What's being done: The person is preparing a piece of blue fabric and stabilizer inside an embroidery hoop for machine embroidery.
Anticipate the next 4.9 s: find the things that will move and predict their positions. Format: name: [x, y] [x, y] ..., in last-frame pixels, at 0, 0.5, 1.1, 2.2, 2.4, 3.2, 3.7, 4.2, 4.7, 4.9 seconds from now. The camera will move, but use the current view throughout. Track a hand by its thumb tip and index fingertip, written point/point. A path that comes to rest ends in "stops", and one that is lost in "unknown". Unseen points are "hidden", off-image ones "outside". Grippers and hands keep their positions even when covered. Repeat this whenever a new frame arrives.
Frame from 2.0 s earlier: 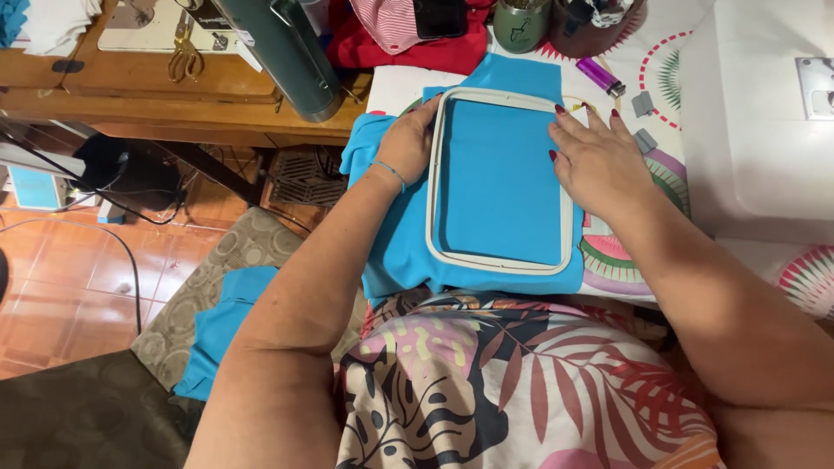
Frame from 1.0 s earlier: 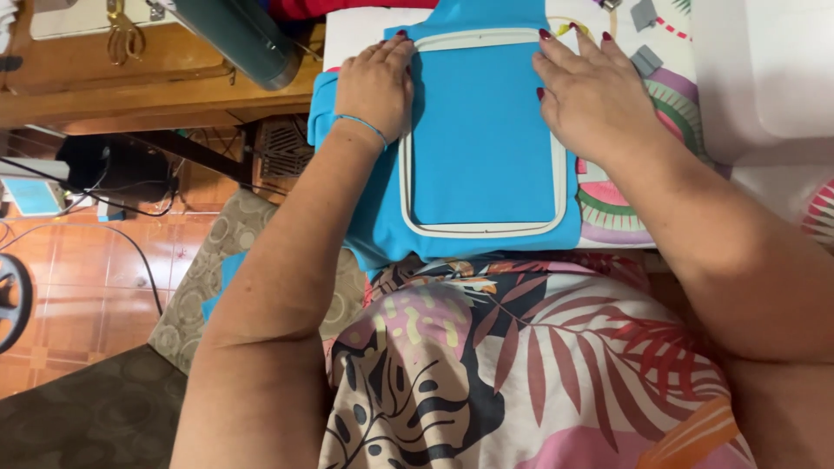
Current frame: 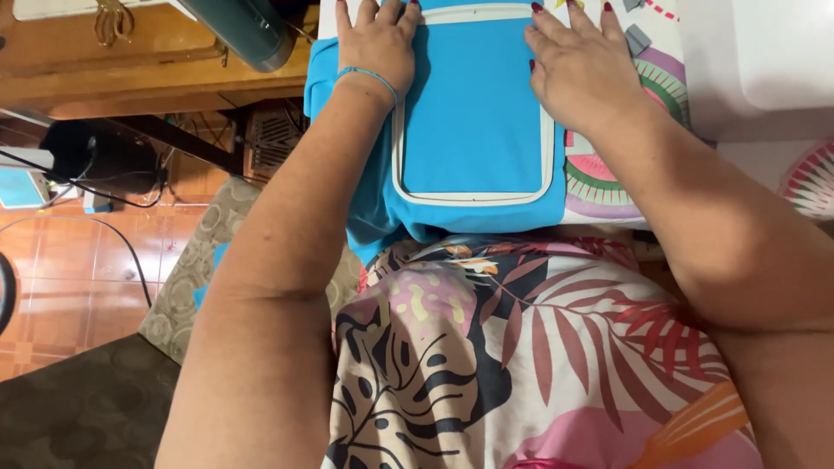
left hand: [406, 35]/outside [407, 44]/[415, 5] [412, 39]/outside [484, 156]/[456, 83] [460, 132]/[434, 73] [382, 121]/[361, 66] [386, 136]/[375, 99] [379, 137]/[374, 96] [400, 145]/[382, 103] [401, 144]/[380, 100]
right hand: [539, 61]/[529, 27] [458, 170]/[444, 110] [480, 71]/[479, 17] [486, 44]/[491, 2] [482, 41]/[490, 1] [420, 132]/[386, 105] [459, 366]/[420, 356] [526, 53]/[497, 49] outside [632, 27]/[616, 15]

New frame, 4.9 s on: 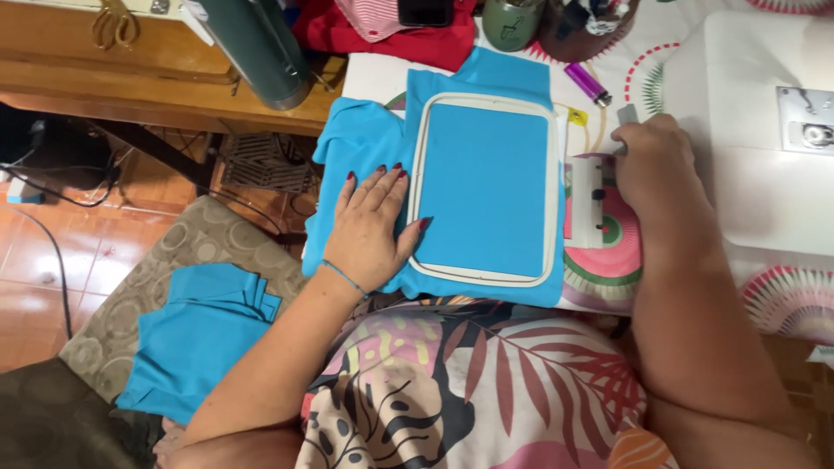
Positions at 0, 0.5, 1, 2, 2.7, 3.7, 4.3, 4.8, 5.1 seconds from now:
grey hoop clip: hidden [574, 135] [411, 171] [413, 175] [417, 170] [413, 164] stops
left hand: [424, 223]/[408, 177] [435, 211]/[406, 160] [418, 190]/[400, 163] [419, 185]/[393, 167] [417, 182]/[399, 168] [416, 184]/[398, 166] [415, 184]/[398, 160] [418, 173]/[402, 160] [417, 171]/[404, 161]
right hand: [631, 151]/[616, 136] [597, 127]/[581, 113] [426, 151]/[408, 158] [418, 156]/[389, 153] [423, 149]/[394, 157] [435, 148]/[392, 143] [438, 147]/[394, 147] [430, 143]/[397, 150] [431, 142]/[397, 150]

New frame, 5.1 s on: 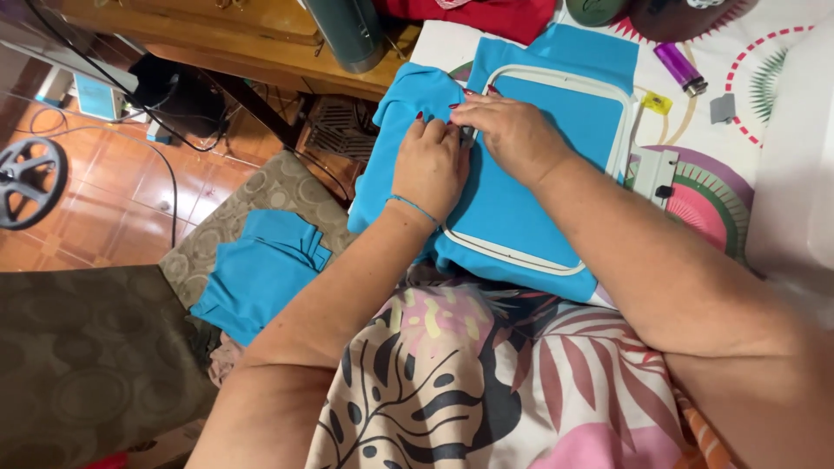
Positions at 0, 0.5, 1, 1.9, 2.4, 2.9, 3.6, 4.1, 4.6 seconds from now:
grey hoop clip: [722, 108] [722, 108] [706, 121] [677, 144] [643, 131] [638, 136] [626, 168] [619, 167] [619, 173]
left hand: [466, 145]/[454, 133] [464, 142]/[456, 127] [459, 160]/[456, 123] [582, 131]/[631, 134] [608, 111]/[648, 114] [598, 117]/[653, 116] [580, 116]/[635, 147] [602, 148]/[637, 151] [579, 162]/[616, 121]
right hand: [486, 117]/[450, 121] [484, 113]/[451, 118] [725, 77]/[710, 74] [680, 138]/[685, 127] [642, 133]/[648, 124] [632, 138]/[635, 131] [624, 170]/[622, 161] [607, 181]/[616, 152] [634, 191]/[661, 153]

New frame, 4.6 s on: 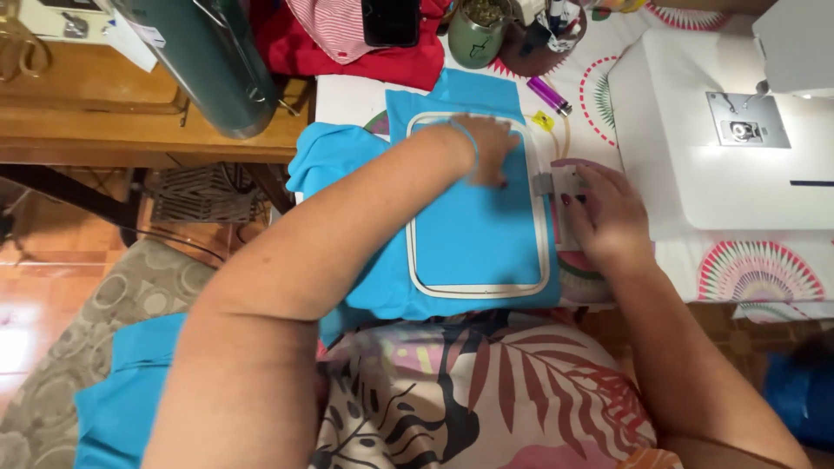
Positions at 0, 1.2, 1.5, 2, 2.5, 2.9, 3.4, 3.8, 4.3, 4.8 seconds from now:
white embroidery hoop: [477, 205] [477, 205] [477, 205] [488, 257] [485, 249] [568, 172] [666, 220] [666, 206] [636, 187] [669, 220]
blue fabric piece: [448, 211] [448, 211] [448, 211] [459, 258] [456, 251] [529, 187] [631, 228] [625, 205] [597, 203] [620, 231]
grey hoop clip: [409, 184] [409, 184] [409, 184] [415, 237] [415, 239] [477, 152] [592, 192] [563, 217] [565, 163] [609, 184]
grey hoop clip: [543, 184] [543, 184] [543, 184] [558, 223] [545, 215] [657, 129] [761, 205] [766, 219] [724, 167] [737, 192]
left hand: [504, 182]/[519, 141] [401, 282]/[379, 324] [411, 311]/[420, 335] [434, 336]/[426, 395] [449, 330]/[435, 386] [522, 309]/[497, 356] [613, 330]/[550, 353] [600, 337]/[571, 337] [575, 285]/[539, 329] [653, 301]/[608, 354]
right hand: [569, 200]/[578, 164] [576, 236]/[591, 198] [587, 251]/[585, 215] [597, 331]/[580, 334] [565, 328]/[568, 346] [679, 289]/[686, 295] [756, 351]/[734, 352] [744, 348]/[736, 359] [740, 310]/[736, 316] [768, 316]/[760, 338]

